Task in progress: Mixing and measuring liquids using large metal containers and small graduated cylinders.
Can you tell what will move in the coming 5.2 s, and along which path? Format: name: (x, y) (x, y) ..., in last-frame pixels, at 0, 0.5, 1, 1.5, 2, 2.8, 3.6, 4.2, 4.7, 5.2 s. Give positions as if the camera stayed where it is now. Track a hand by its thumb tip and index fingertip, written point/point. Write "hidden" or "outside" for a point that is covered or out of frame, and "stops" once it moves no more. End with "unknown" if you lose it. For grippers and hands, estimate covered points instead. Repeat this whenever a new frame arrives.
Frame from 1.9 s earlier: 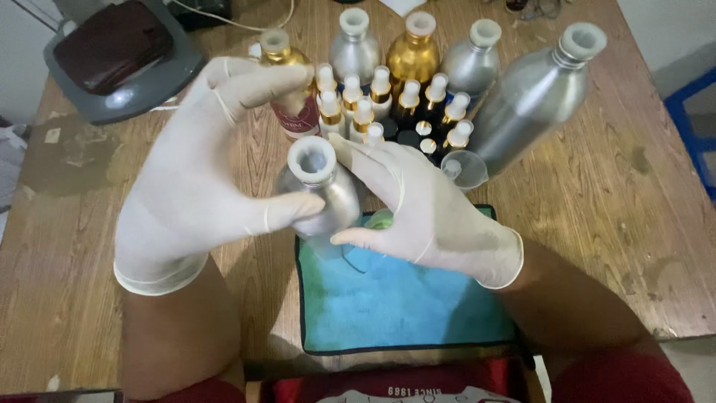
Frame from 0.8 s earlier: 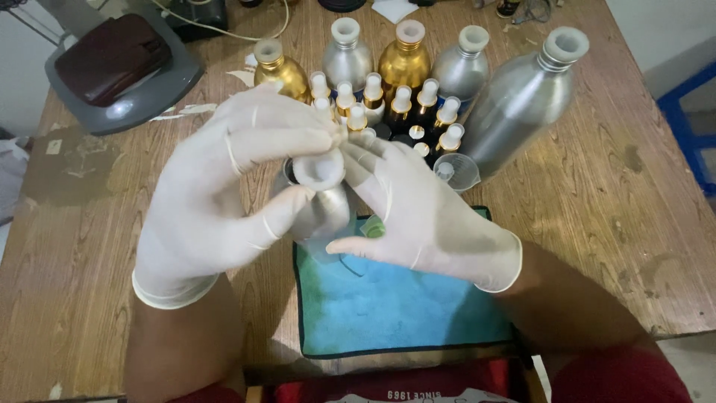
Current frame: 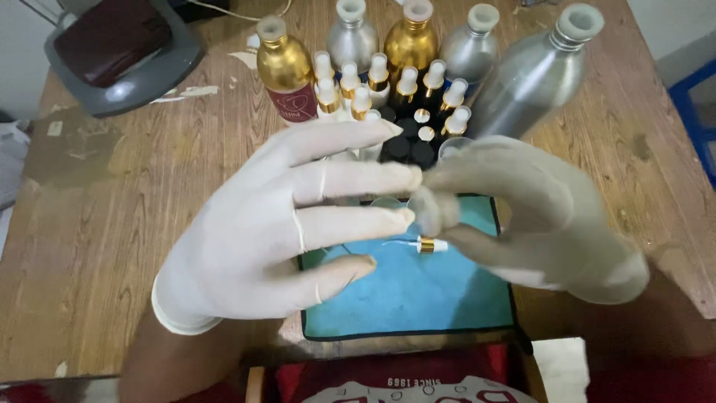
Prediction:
silver aluminium bottle: (310, 160) (310, 160) (316, 184) (319, 184) (317, 182) (315, 185) (344, 195) (344, 204) stops
small white bottle stopper: (432, 209) (485, 214) (451, 213) (454, 213) (454, 213) (454, 213) hidden hidden hidden hidden
small clear graduated cylinder: (422, 209) (422, 209) (422, 209) (422, 209) (424, 207) (432, 208) stops
left hand: (366, 272)/(402, 220) (301, 231)/(248, 122) (331, 242)/(291, 134) (345, 244)/(304, 150) (342, 247)/(318, 145) (335, 240)/(310, 144) (336, 241)/(314, 147) (330, 249)/(324, 157) (327, 250)/(333, 158) (326, 249)/(338, 155)
right hand: (432, 227)/(426, 181) (478, 228)/(483, 221) (450, 229)/(449, 214) (437, 238)/(432, 193) (422, 231)/(420, 205) (425, 224)/(423, 207) (432, 223)/(434, 196) (429, 229)/(434, 199) (427, 230)/(432, 199) (426, 232)/(426, 202)

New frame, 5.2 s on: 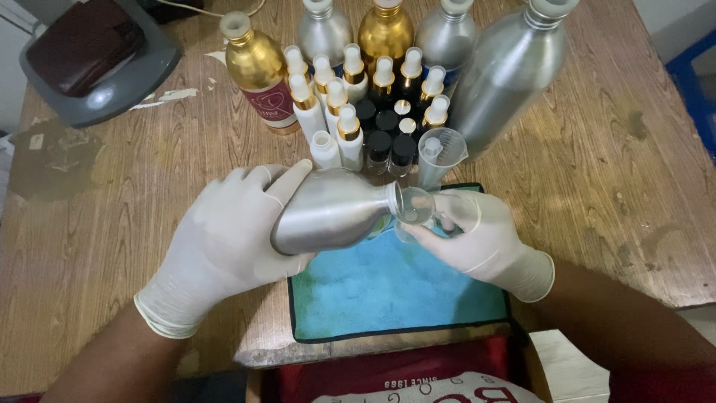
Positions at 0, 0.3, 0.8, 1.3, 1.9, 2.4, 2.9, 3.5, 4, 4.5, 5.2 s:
silver aluminium bottle: (313, 213) (314, 213) (315, 212) (314, 209) (314, 207) (313, 208) (315, 208) (314, 209) (314, 210) (315, 210) (291, 172)
left hand: (304, 256)/(310, 159) (300, 254)/(309, 159) (297, 253)/(306, 161) (295, 246)/(307, 159) (294, 243)/(306, 158) (293, 241)/(305, 159) (295, 239)/(307, 157) (292, 243)/(306, 159) (292, 243)/(305, 160) (297, 247)/(307, 160) (316, 219)/(252, 119)

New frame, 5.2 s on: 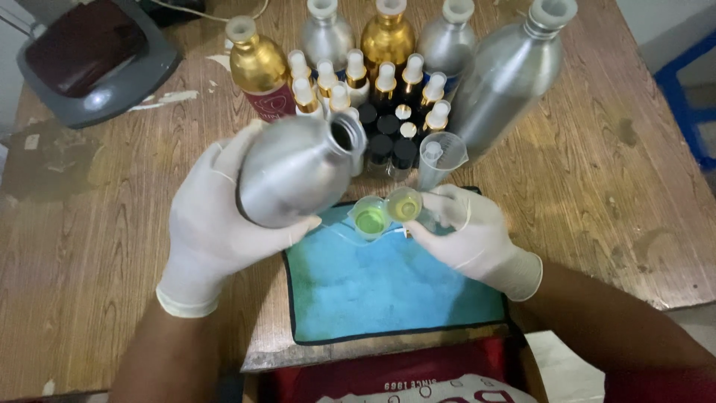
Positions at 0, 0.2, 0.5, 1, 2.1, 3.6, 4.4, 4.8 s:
silver aluminium bottle: (293, 174) (274, 162) (258, 144) (249, 142) (252, 138) stops
small clear graduated cylinder: (405, 206) (397, 206) (391, 211) (385, 213) (409, 209) (403, 208) stops
white and gold spray pump with tube: (405, 232) (405, 232) (405, 232) (405, 232) (405, 232) (412, 237) (411, 251) (411, 244)
left hand: (317, 220)/(255, 122) (309, 209)/(247, 116) (309, 187)/(234, 112) (303, 174)/(224, 117) (297, 183)/(185, 115) (297, 186)/(187, 119) stops
right hand: (406, 228)/(404, 202) (406, 226)/(404, 197) (403, 226)/(402, 197) (405, 228)/(396, 201) (402, 222)/(398, 203) (422, 250)/(418, 221) (424, 256)/(414, 245) (426, 261)/(415, 235)

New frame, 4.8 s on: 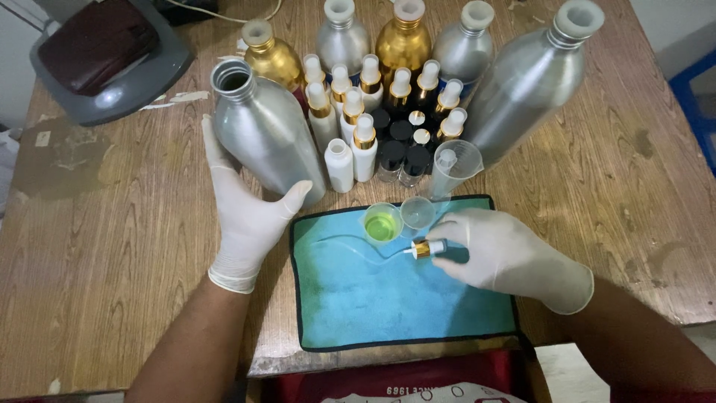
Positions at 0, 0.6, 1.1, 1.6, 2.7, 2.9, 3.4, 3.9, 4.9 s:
white and gold spray pump with tube: (423, 249) (420, 239) (420, 241) (424, 265) (424, 284) stops
large silver aluminium bottle: (528, 88) (528, 88) (528, 88) (528, 88) (528, 88) (528, 88) (528, 88) (535, 84) (580, 214)
left hand: (312, 187)/(208, 120) (306, 184)/(195, 124) (307, 183)/(198, 124) (307, 184)/(201, 124) (310, 186)/(205, 126) (308, 185)/(193, 123) (328, 213)/(240, 149) (468, 159)/(508, 81) outside
right hand: (438, 265)/(427, 239) (438, 261)/(432, 225) (426, 255)/(419, 226) (433, 280)/(421, 261) (429, 312)/(417, 266) (432, 307)/(422, 254) (552, 141)/(624, 60) (501, 121)/(529, 60) (521, 238)/(600, 161)

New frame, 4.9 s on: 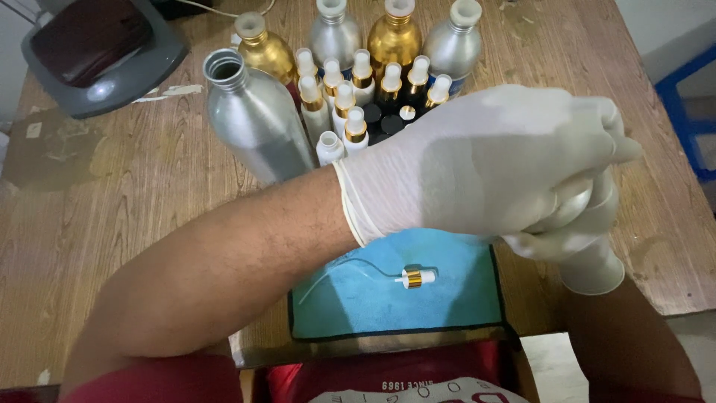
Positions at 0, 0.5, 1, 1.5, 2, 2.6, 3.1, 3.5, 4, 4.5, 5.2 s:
large silver aluminium bottle: (563, 206) (551, 213) (542, 225) (547, 225) (568, 197) (560, 213) (509, 204) (492, 212) (478, 215) (471, 215) (471, 215)
right hand: (507, 230)/(582, 153) (510, 233)/(533, 152) (499, 226)/(544, 135) (503, 221)/(540, 141) (494, 206)/(536, 137) (507, 234)/(557, 153) (485, 250)/(511, 151) (470, 250)/(488, 171) (463, 249)/(468, 189) (455, 249)/(459, 189) (467, 251)/(476, 191)

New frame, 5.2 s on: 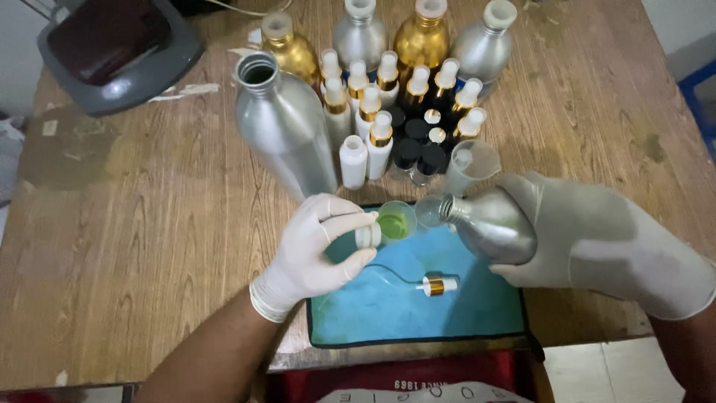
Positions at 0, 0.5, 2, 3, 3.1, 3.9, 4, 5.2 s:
large silver aluminium bottle: (499, 226) (499, 225) (498, 221) (495, 227) (495, 226) (519, 225) (531, 227) (606, 222)
white plastic bottle cap: (368, 235) (366, 235) (365, 233) (363, 233) (362, 232) (366, 227) (385, 229) hidden
left hand: (369, 252)/(368, 217) (369, 255)/(368, 219) (368, 255)/(366, 217) (365, 252)/(361, 214) (366, 252)/(361, 214) (369, 245)/(365, 206) (386, 250)/(388, 207) (666, 271)/(646, 207)
right hand: (497, 265)/(505, 201) (493, 271)/(506, 209) (489, 265)/(497, 204) (490, 270)/(491, 201) (491, 271)/(489, 199) (505, 282)/(508, 183) (516, 286)/(526, 180) (510, 264)/(528, 225)

